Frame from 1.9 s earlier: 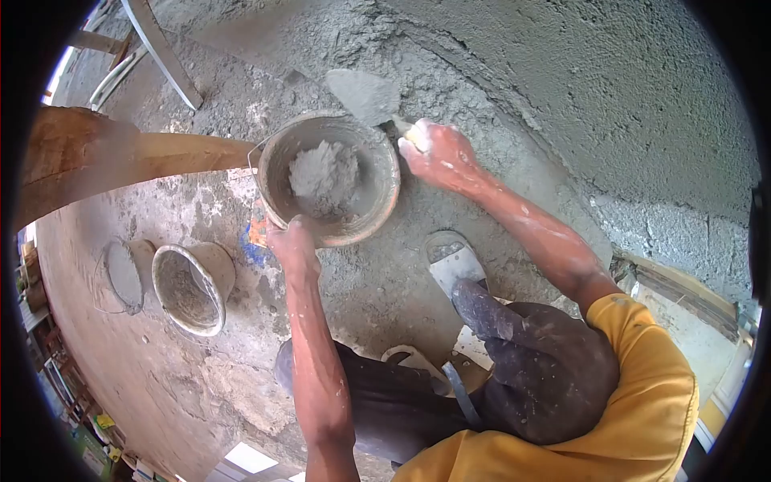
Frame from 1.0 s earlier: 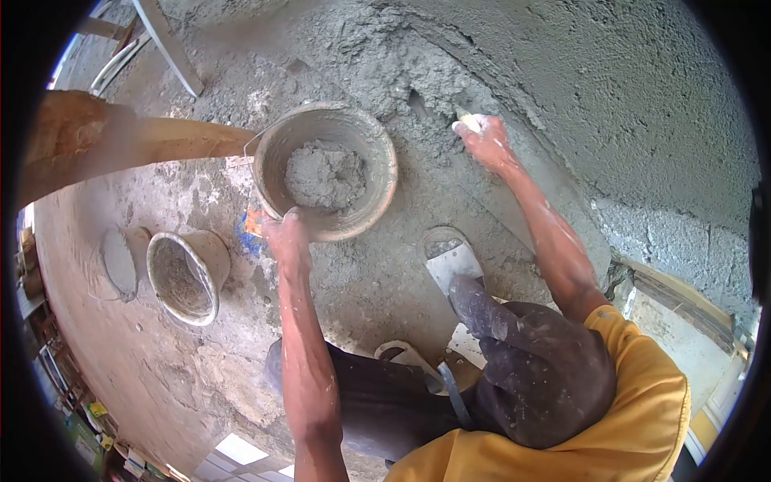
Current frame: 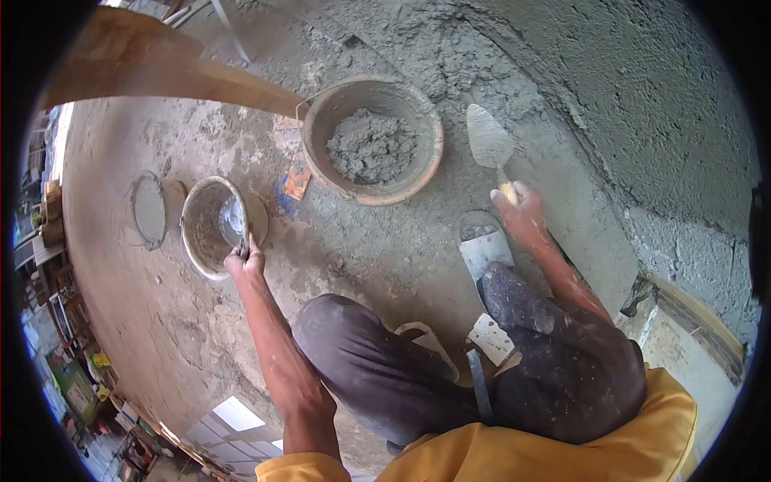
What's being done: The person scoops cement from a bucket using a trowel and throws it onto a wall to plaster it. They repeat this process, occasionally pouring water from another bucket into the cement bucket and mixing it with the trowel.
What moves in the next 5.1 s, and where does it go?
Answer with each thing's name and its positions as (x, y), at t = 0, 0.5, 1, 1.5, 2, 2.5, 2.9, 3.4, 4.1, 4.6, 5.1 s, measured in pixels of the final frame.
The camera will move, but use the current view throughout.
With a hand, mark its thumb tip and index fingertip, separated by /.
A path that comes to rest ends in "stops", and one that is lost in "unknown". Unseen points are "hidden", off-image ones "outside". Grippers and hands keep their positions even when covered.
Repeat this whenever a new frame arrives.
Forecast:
cement mixing bucket: (372, 140) (372, 140) (372, 140) (372, 140) (372, 140) (380, 135) (386, 130) stops
pointed trowel with pale handle: (495, 152) (499, 147) (509, 154) (510, 155) (440, 129) (374, 128) (369, 128) (376, 160) (394, 164) (363, 147) (349, 161)
pale water bucket: (222, 227) (244, 207) (295, 163) (266, 177) (234, 236) (230, 230) stops
left hand: (237, 244)/(237, 230) (254, 272)/(250, 265) (298, 234)/(288, 221) (276, 249)/(277, 238) (235, 257)/(249, 251) (325, 175)/(325, 179) (327, 177)/(325, 179) (327, 174)/(323, 176) (323, 178)/(324, 182) (333, 170)/(329, 171) (328, 171)/(327, 175)
right hand: (495, 192)/(505, 198) (498, 190)/(506, 199) (506, 195)/(512, 204) (511, 194)/(516, 200) (483, 161)/(494, 149) (403, 146)/(418, 131) (395, 147)/(412, 133) (406, 165)/(410, 151) (396, 169)/(419, 156) (390, 148)/(391, 136) (385, 157)/(387, 147)

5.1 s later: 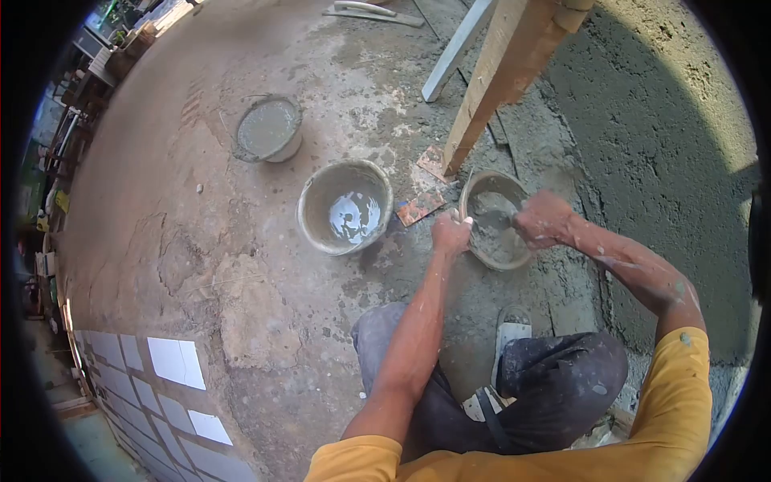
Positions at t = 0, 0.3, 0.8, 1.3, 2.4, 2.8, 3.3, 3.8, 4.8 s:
cement mixing bucket: (499, 219) (497, 220) (497, 220) (495, 220) (529, 290) (688, 350) hidden hidden hidden
pointed trowel with pale handle: (508, 222) (508, 219) (514, 212) (509, 233) (566, 253) (703, 363) hidden hidden hidden
left hand: (470, 220)/(462, 222) (469, 221)/(464, 224) (469, 219)/(464, 222) (469, 219)/(464, 220) (516, 306)/(512, 284) unknown
right hand: (531, 231)/(534, 227) (522, 229)/(524, 221) (525, 228)/(533, 228) (522, 243)/(525, 238) (583, 303)/(586, 290) (699, 422)/(692, 406) unknown

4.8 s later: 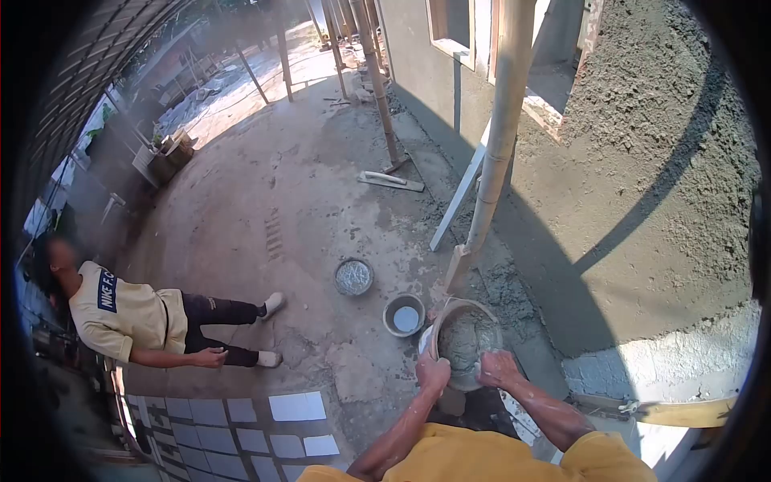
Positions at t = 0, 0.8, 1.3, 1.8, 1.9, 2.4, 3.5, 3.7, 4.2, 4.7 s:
cement mixing bucket: (465, 345) (409, 365) (416, 370) (467, 367) (472, 365) (449, 377) (451, 378) (455, 369) (422, 364) (413, 363)
pointed trowel with pale handle: (477, 355) (662, 200) (488, 331) (478, 376) (466, 384) (547, 338) (459, 379) (451, 376) (639, 338) (655, 280)
left hand: (441, 362)/(431, 342) (397, 370)/(388, 363) (394, 385)/(383, 377) (439, 382)/(438, 363) (441, 382)/(441, 361) (424, 392)/(419, 371) (423, 387)/(423, 364) (423, 382)/(426, 356) (399, 369)/(397, 351) (403, 365)/(397, 349)
right hand: (483, 368)/(490, 360) (709, 251)/(694, 240) (507, 337)/(509, 339) (483, 393)/(490, 385) (472, 400)/(481, 393) (559, 373)/(569, 352) (465, 390)/(470, 386) (460, 400)/(468, 397) (650, 392)/(656, 371) (640, 301)/(631, 300)

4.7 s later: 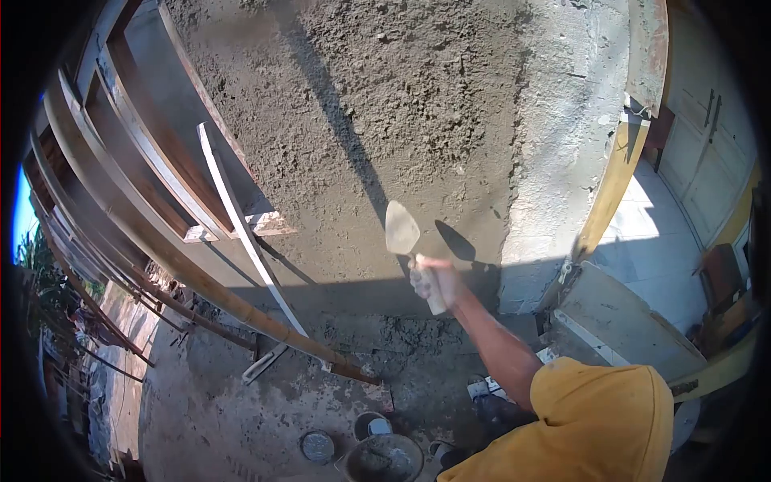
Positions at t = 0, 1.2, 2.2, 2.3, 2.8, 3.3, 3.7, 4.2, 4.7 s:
cement mixing bucket: (384, 460) (385, 426) (359, 442) (356, 444) (374, 432) (363, 434) (362, 424) (355, 388) (348, 349)
pointed trowel with pale handle: (410, 245) (388, 414) (390, 384) (390, 381) (381, 405) (364, 444) (233, 269) (250, 142) (263, 95)
left hand: (379, 469)/(366, 464) (378, 454)/(362, 440) unknown
right hand: (416, 272)/(412, 279) (410, 420)/(415, 406) unknown

